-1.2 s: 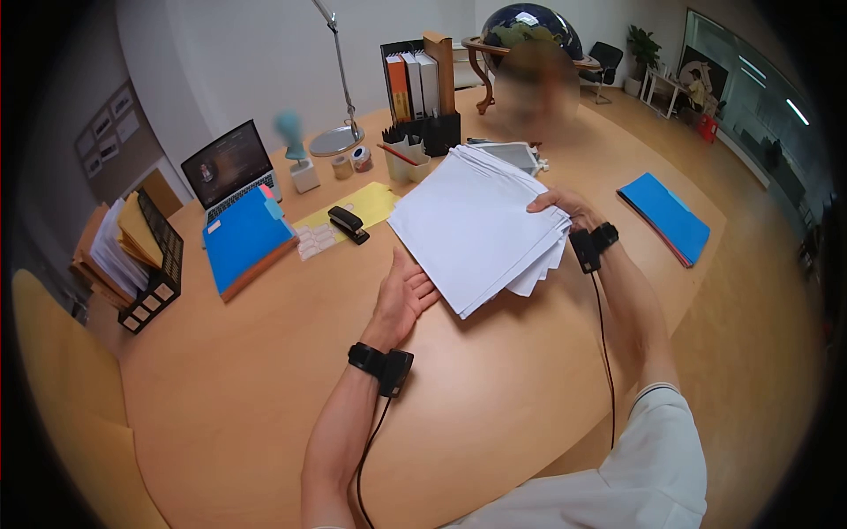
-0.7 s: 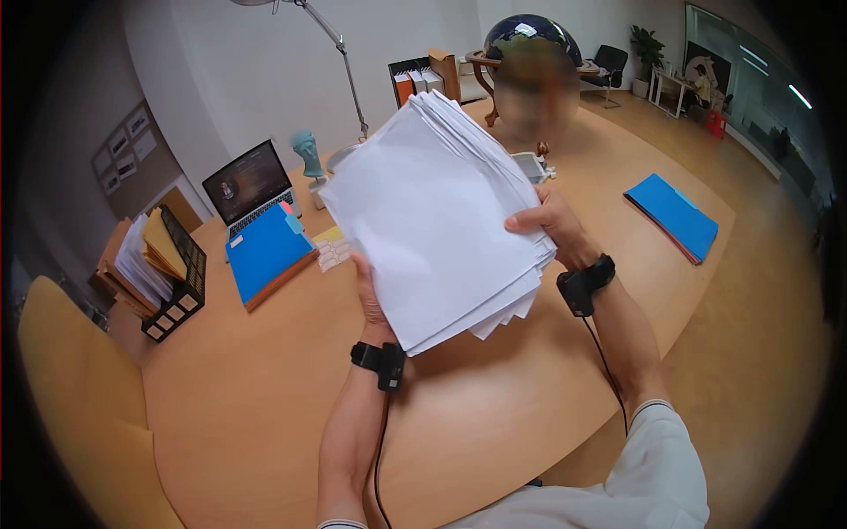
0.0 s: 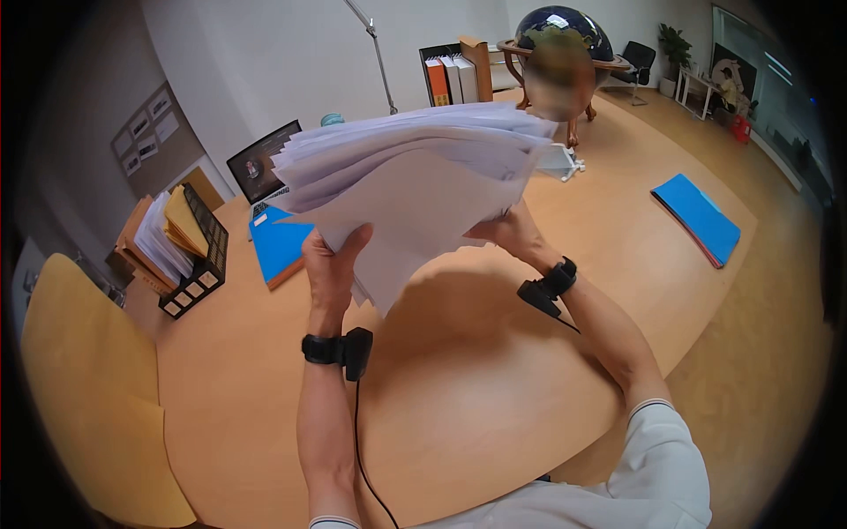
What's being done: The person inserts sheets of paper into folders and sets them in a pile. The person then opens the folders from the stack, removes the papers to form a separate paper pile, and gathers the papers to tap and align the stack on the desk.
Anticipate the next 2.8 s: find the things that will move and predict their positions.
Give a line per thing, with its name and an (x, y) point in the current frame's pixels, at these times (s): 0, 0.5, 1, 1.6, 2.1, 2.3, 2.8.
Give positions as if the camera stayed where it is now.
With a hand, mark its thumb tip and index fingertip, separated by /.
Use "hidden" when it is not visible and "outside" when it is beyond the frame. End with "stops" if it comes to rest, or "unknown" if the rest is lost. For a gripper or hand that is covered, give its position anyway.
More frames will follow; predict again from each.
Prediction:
stack of white paper: (413, 201) (413, 240) (408, 228) (411, 223) (415, 222) stops
left hand: (368, 231)/(363, 218) (377, 242)/(360, 234) (378, 253)/(366, 240) (379, 251)/(361, 236) (386, 266)/(372, 252) (376, 261)/(367, 248) (375, 267)/(378, 260)
right hand: (467, 235)/(467, 196) (452, 234)/(456, 198) (454, 239)/(456, 210) (461, 236)/(459, 209) (464, 254)/(462, 233) (462, 255)/(460, 231) (467, 247)/(463, 239)

